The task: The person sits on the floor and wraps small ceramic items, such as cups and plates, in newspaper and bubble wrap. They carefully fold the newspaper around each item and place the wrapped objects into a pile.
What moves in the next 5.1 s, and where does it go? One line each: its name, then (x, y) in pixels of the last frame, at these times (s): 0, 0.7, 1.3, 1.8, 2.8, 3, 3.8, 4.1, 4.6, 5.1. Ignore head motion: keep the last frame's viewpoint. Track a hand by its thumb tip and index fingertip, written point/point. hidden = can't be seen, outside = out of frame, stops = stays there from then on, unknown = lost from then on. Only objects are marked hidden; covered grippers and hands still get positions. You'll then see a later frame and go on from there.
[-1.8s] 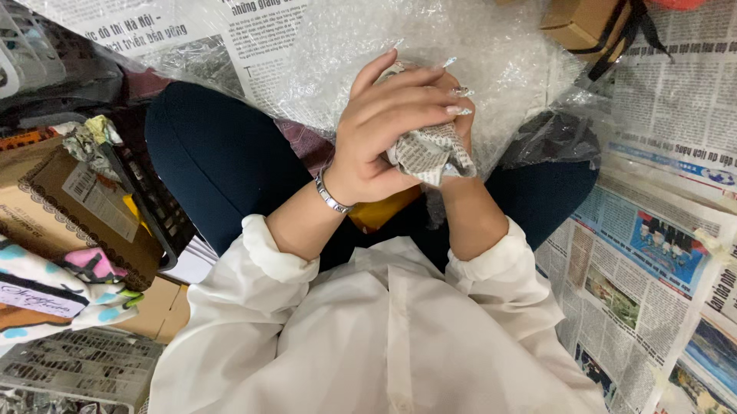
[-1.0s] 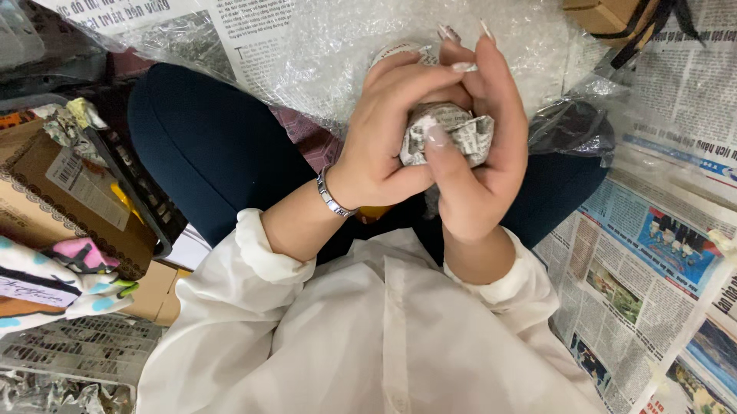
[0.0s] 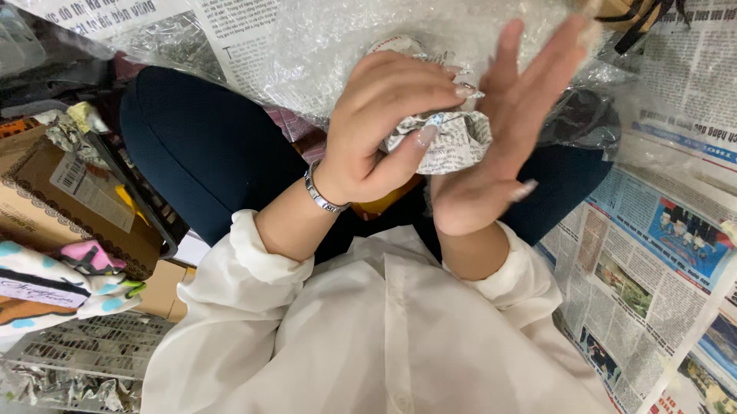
tall newspaper-wrapped item: (440, 132) (424, 127) (423, 128) (421, 119) (419, 108) (403, 127) (478, 97) (408, 90) (393, 51) outside
left hand: (427, 130)/(450, 101) (424, 133)/(447, 87) (426, 168)/(446, 88) (423, 140)/(454, 82) (396, 54)/(436, 64) (371, 61)/(424, 6) (421, 199)/(413, 40) (435, 149)/(417, 69) (409, 88)/(385, 35) outside
right hand: (529, 186)/(558, 64) (437, 170)/(439, 94) (398, 169)/(388, 122) (347, 178)/(358, 94) (368, 134)/(375, 87) (363, 127)/(366, 101) (550, 68)/(518, 51) (481, 55)/(464, 50) (496, 56)/(449, 37) (400, 92)/(433, 38)

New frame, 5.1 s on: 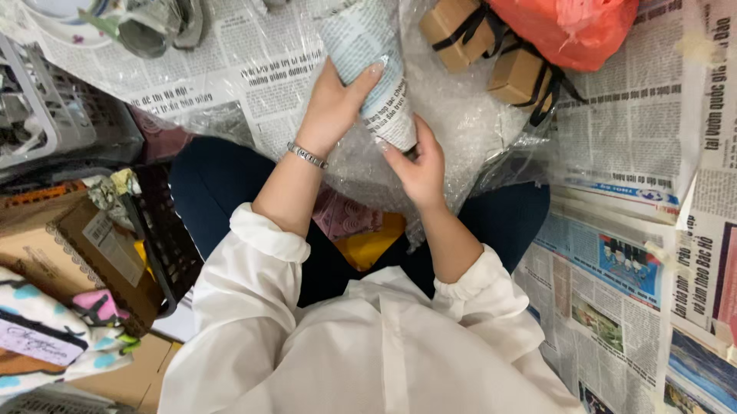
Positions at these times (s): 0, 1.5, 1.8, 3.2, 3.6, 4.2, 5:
tall newspaper-wrapped item: (371, 69) (395, 34) (375, 21) stops
small white cup: hidden hidden hidden hidden outside outside (337, 130)
bubble wrap sheet: (443, 132) (443, 132) (410, 134) (382, 149) (356, 165) (357, 160) (433, 132)
left hand: (379, 68)/(365, 43) (339, 150)/(341, 117) (321, 112)/(313, 109) (359, 122)/(334, 108) (344, 114)/(341, 122) (327, 97)/(314, 100) (341, 85)/(353, 71)
right hand: (385, 147)/(407, 111) (417, 140)/(438, 100) (338, 186)/(328, 167) outside outside outside (348, 159)/(352, 138)

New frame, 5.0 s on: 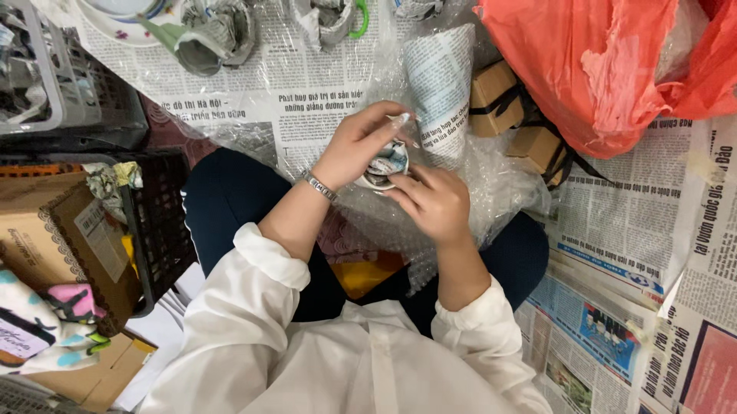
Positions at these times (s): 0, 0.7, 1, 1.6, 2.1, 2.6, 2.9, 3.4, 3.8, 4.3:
small white cup: (382, 167) (388, 149) (393, 151) (330, 100) (322, 100) stops
crumpled newspaper sheet with blue panels: (389, 156) (390, 139) (398, 144) (435, 146) (436, 171) (421, 194) (407, 176) (403, 165) (415, 184) (405, 173)
left hand: (396, 127)/(407, 115) (399, 143)/(403, 108) (408, 153)/(410, 117) (282, 75)/(310, 80) (337, 130)/(326, 112) (428, 224)/(444, 151) (415, 204)/(417, 132) (394, 157)/(401, 127) (391, 171)/(405, 166) (404, 172)/(409, 140)
right hand: (386, 194)/(395, 177) (391, 180)/(401, 152) (387, 178)/(401, 152) (464, 162)/(460, 136) (473, 161)/(453, 146) (443, 172)/(440, 165) (417, 217)/(419, 148) (456, 159)/(429, 141) (441, 159)/(437, 147) (432, 161)/(428, 145)

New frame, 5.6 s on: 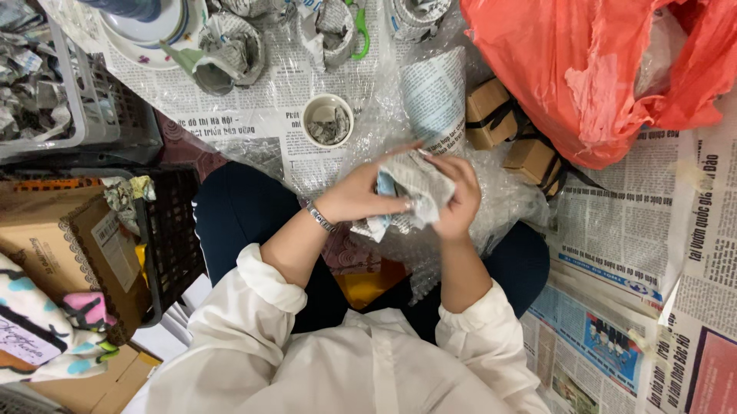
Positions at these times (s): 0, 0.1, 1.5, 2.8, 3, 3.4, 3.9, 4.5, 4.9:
crumpled newspaper sheet with blue panels: (409, 190) (429, 192) (438, 156) (530, 118) (529, 112) (437, 223) (409, 219) (420, 180) (439, 158)
left hand: (406, 206)/(416, 150) (406, 213)/(420, 155) (398, 193)/(397, 133) (381, 160)/(392, 159) (386, 170)/(396, 164) (386, 148)/(416, 138) (391, 157)/(404, 150) (391, 160)/(402, 153) (367, 161)/(391, 148)
right hand: (423, 180)/(431, 160) (444, 176)/(447, 166) (459, 174)/(486, 144) (536, 171)/(526, 140) (509, 160)/(501, 135) (444, 206)/(449, 190) (449, 202)/(451, 199) (446, 178)/(456, 186) (479, 162)/(475, 160)

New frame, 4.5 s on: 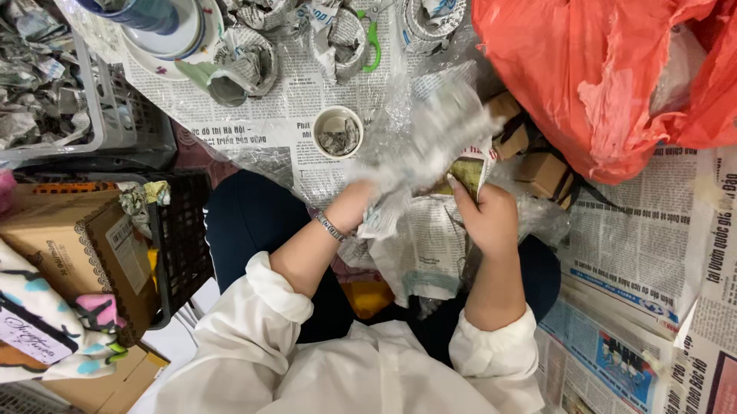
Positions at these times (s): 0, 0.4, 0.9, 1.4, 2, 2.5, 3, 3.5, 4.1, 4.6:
crumpled newspaper sheet with blue panels: (428, 190) (449, 168) (457, 148) (439, 154) (438, 150) (436, 148) (431, 174) (429, 204) (428, 217) (436, 238)
left hand: (400, 170)/(411, 163) (376, 170)/(400, 157) (397, 177)/(407, 173) (410, 200)/(409, 190) (411, 197)/(407, 188) (412, 198)/(406, 190) (294, 145)/(301, 143) (291, 180)/(283, 149) (335, 248)/(279, 203) (305, 243)/(291, 238)
right hand: (455, 188)/(465, 197) (489, 173)/(485, 171) (436, 213)/(465, 189) (407, 204)/(425, 174) (415, 194)/(424, 171) (417, 199)/(424, 177) (603, 216)/(597, 184) (563, 234)/(568, 208) (555, 236)/(564, 220) (581, 267)/(572, 268)

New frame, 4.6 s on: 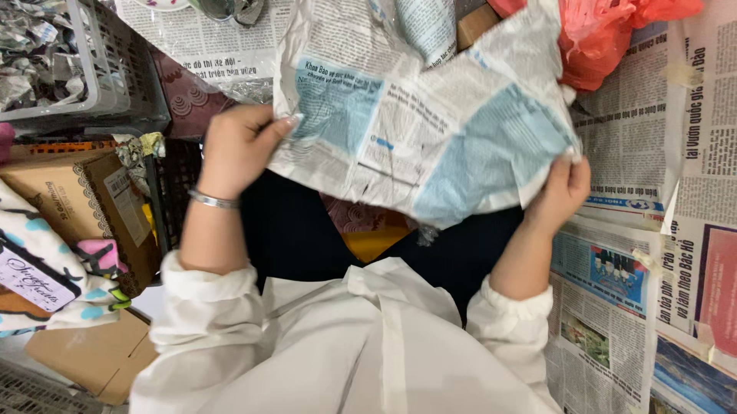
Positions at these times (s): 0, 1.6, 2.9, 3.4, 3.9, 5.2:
crumpled newspaper sheet with blue panels: (420, 127) (496, 151) (472, 124) (495, 91) (478, 13) (428, 14)
left hand: (292, 123)/(278, 122) (468, 12)/(440, 17) (450, 275)/(474, 225) (418, 190)/(434, 180) (384, 132)/(400, 110) outside/(422, 24)
right hand: (564, 156)/(557, 161) (504, 297)/(499, 292) (482, 246)/(468, 236) (457, 201)/(525, 168) (455, 102)/(507, 65) (463, 34)/outside

